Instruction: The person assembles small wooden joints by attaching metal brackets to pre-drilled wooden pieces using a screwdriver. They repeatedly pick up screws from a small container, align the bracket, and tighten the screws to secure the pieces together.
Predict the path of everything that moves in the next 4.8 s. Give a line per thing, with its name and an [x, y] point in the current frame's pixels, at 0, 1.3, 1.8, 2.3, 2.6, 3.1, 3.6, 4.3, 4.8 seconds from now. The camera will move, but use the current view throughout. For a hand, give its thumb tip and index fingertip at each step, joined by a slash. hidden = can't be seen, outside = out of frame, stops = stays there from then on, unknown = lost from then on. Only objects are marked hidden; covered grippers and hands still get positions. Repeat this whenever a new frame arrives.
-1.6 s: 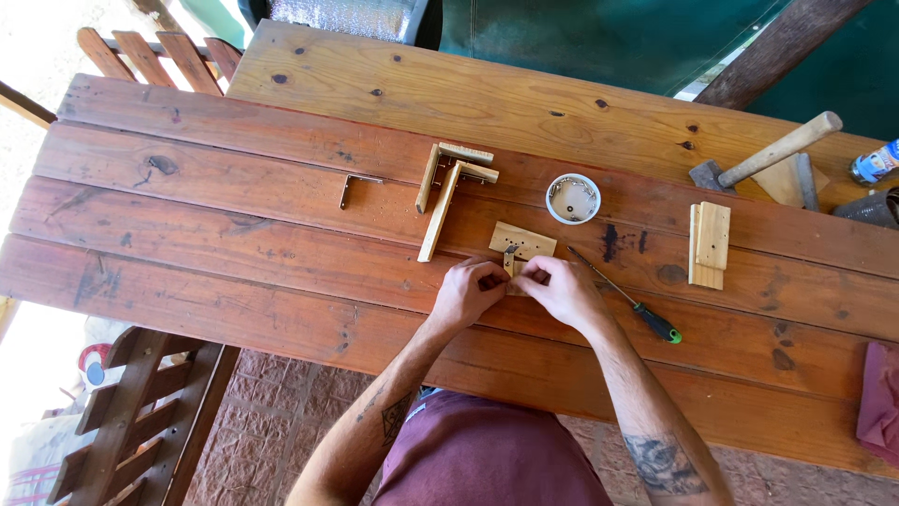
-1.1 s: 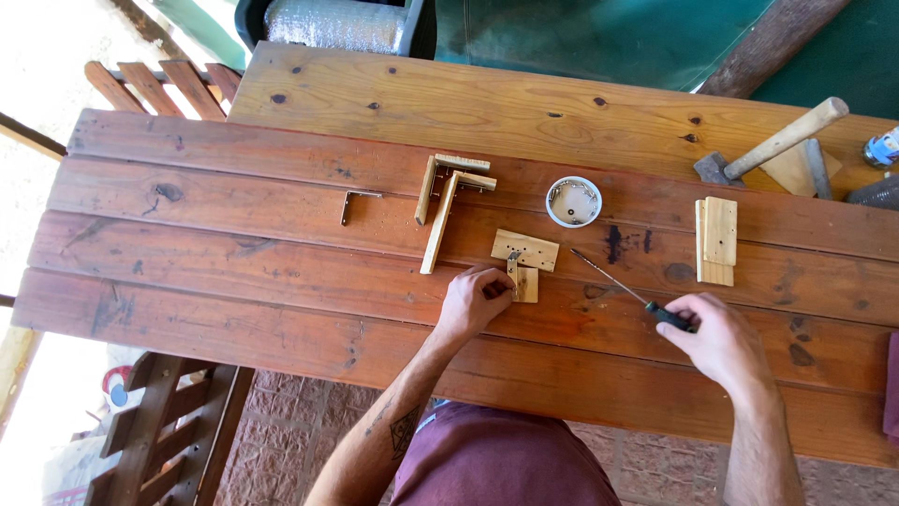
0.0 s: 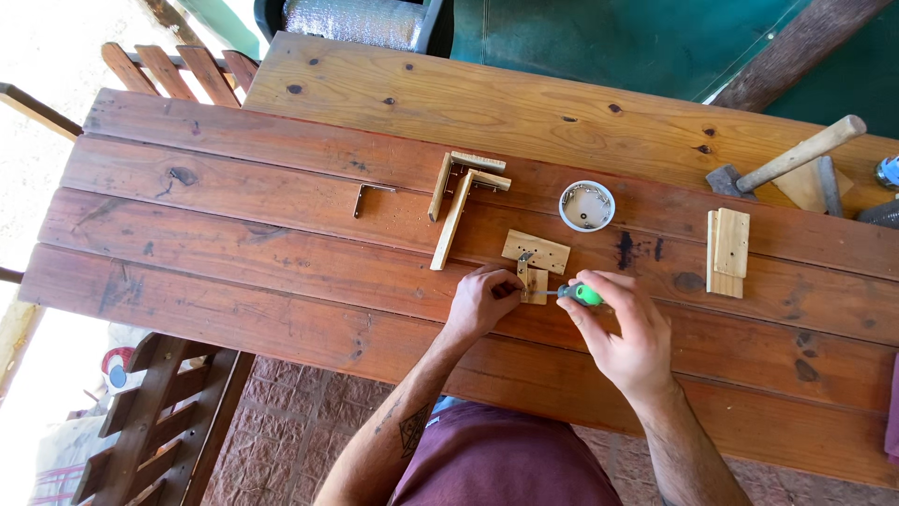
green and black screwdriver: [566, 292] [559, 281] [550, 291] [543, 297] [547, 304] [541, 297] [532, 296] [537, 298] [545, 297]
right hand: [567, 300]/[585, 272] [567, 285]/[582, 267] [550, 300]/[558, 284] [551, 313]/[554, 298] [547, 317]/[562, 314] [554, 317]/[550, 310] [542, 320]/[528, 310] [541, 313]/[544, 303] [551, 314]/[553, 297]

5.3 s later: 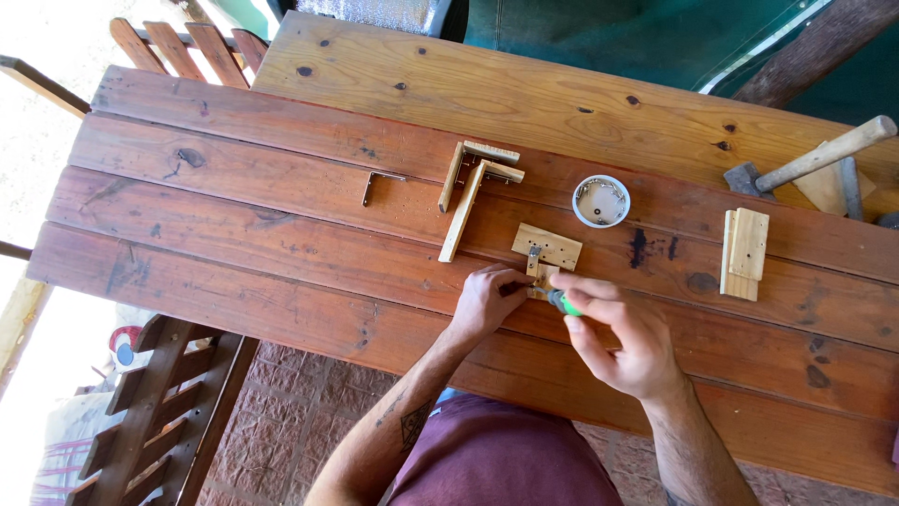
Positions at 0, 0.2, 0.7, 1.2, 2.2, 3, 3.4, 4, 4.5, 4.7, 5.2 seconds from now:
green and black screwdriver: [555, 297] [560, 300] [558, 296] [618, 290] [666, 287] [680, 289] stops
short wooden block: [544, 280] [545, 281] [545, 281] [544, 281] [518, 303] [493, 291] [507, 287] [513, 284] [516, 267] [518, 261] [532, 256]
longer wooden piece with drilled holes: [546, 247] [546, 247] [546, 247] [546, 247] [546, 247] [540, 301] [542, 300] [538, 299] stops
metal L-bracket: [532, 264] [532, 264] [534, 265] [531, 264] [528, 287] [515, 288] [526, 285] [532, 283] [529, 275] [532, 274] [543, 271]
left hand: [528, 291]/[531, 280] [528, 291]/[530, 281] [528, 292]/[531, 280] [528, 292]/[531, 284] [510, 321]/[512, 286] [497, 315]/[498, 264] [503, 308]/[521, 262] [506, 303]/[532, 261] [509, 303]/[515, 279] [517, 311]/[518, 296] [521, 307]/[540, 292]
right hand: [566, 314]/[560, 299] [564, 312]/[585, 301] [555, 304]/[573, 292] [648, 293]/[691, 279] [669, 299]/[680, 297] [558, 311]/[541, 297] [548, 324]/[547, 281] [546, 321]/[540, 303] [534, 319]/[534, 295] [524, 324]/[534, 297] [541, 322]/[539, 305]

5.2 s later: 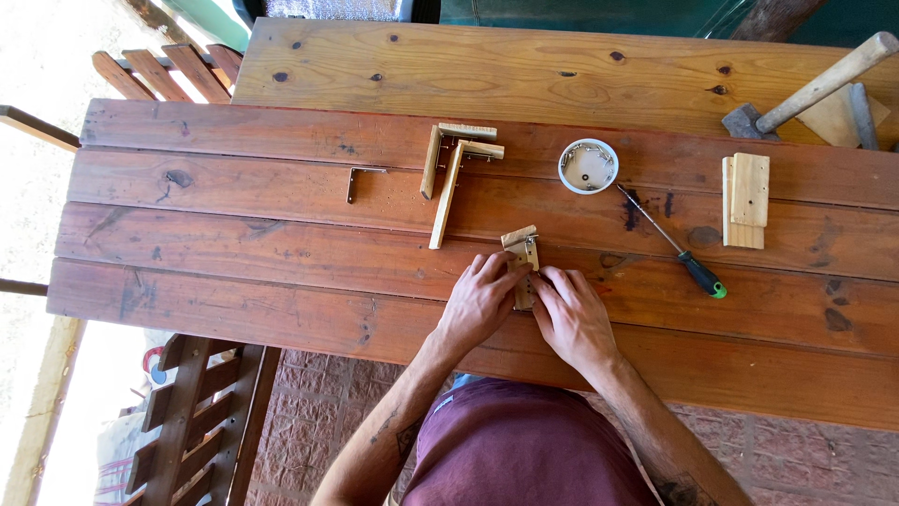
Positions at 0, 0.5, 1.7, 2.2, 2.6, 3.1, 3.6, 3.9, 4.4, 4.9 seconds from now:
left hand: [513, 287]/[530, 270] [512, 288]/[534, 264] [510, 289]/[537, 264] [509, 291]/[532, 268] [508, 291]/[534, 266] [507, 289]/[534, 265] [509, 284]/[535, 268] [522, 283]/[534, 267] [531, 266]/[525, 254] [531, 257]/[526, 249]
right hand: [535, 300]/[531, 284] [542, 281]/[540, 271] [539, 276]/[544, 272] [539, 277]/[539, 259] [609, 164]/[610, 160] [580, 163]/[582, 162] [540, 253]/[538, 249] stops

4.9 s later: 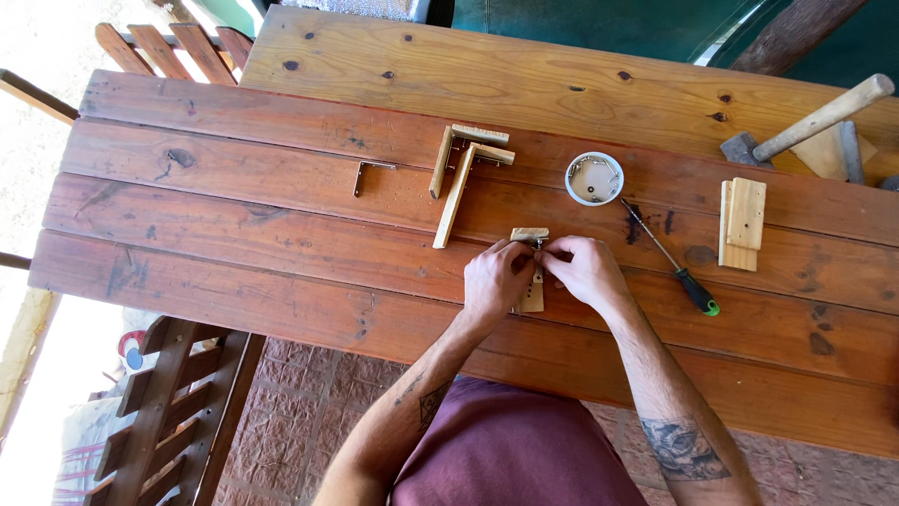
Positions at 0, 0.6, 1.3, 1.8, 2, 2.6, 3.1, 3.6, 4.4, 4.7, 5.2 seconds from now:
green and black screwdriver: [676, 266] [676, 266] [642, 249] [581, 240] [579, 242] [567, 244] [559, 249] [568, 241] [562, 238] [564, 241] [559, 253]
right hand: [540, 257]/[540, 254] [643, 269]/[662, 246] [667, 261]/[693, 221] [604, 246]/[604, 208] [601, 246]/[601, 209] [569, 248]/[588, 225] [560, 251]/[578, 237] [579, 244]/[593, 221] [564, 240]/[572, 215] [570, 243]/[590, 220] [555, 256]/[575, 251]

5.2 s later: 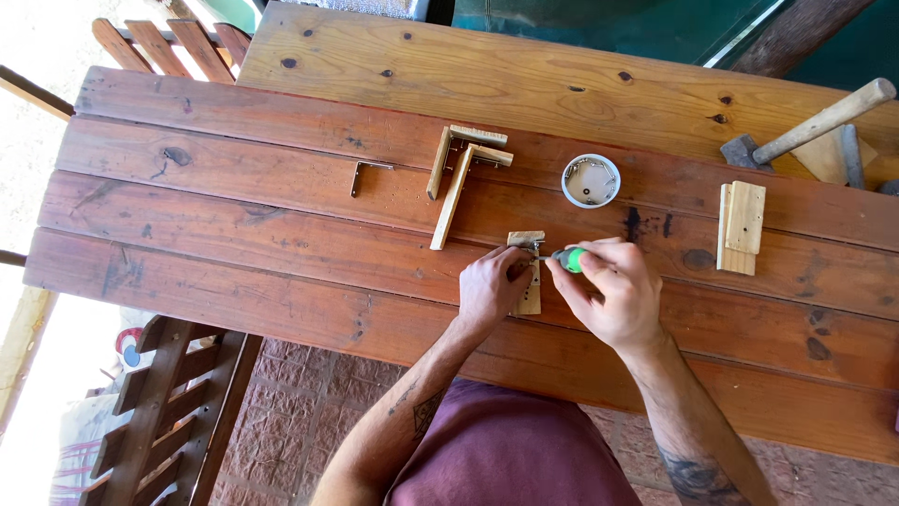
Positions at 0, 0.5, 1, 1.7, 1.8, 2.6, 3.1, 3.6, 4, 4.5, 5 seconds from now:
right hand: [555, 259]/[575, 256] [579, 246]/[592, 221] [569, 249]/[592, 232] [568, 263]/[575, 248] [564, 263]/[575, 251] [561, 255]/[579, 240] [563, 262]/[564, 243] [562, 259]/[566, 231] [574, 263]/[564, 236] [561, 255]/[585, 236] [564, 256]/[552, 226]

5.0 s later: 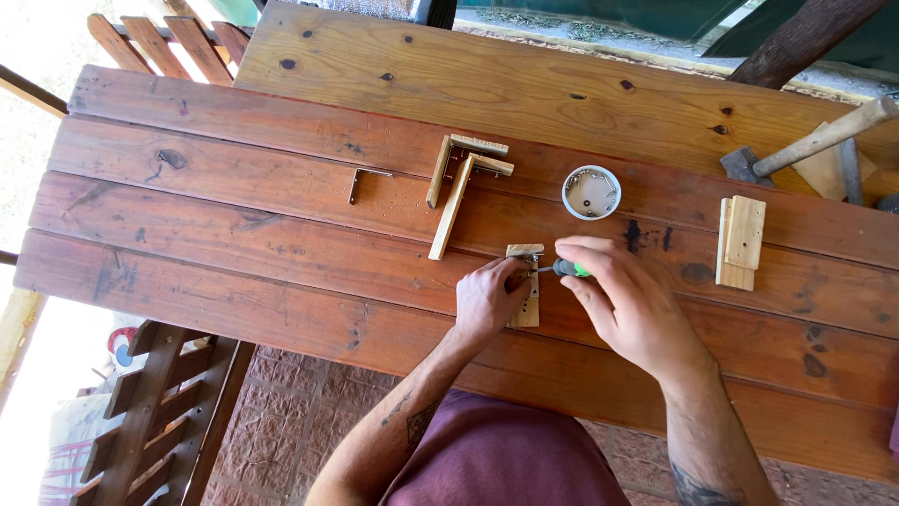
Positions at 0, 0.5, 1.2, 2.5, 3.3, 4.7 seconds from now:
green and black screwdriver: [558, 267] [554, 270] [673, 285] [638, 283] [635, 273] [635, 273]
right hand: [566, 276]/[554, 247] [551, 280]/[556, 257] [708, 307]/[734, 297] [657, 304]/[657, 295] [527, 325]/[529, 309] [618, 190]/[620, 184]

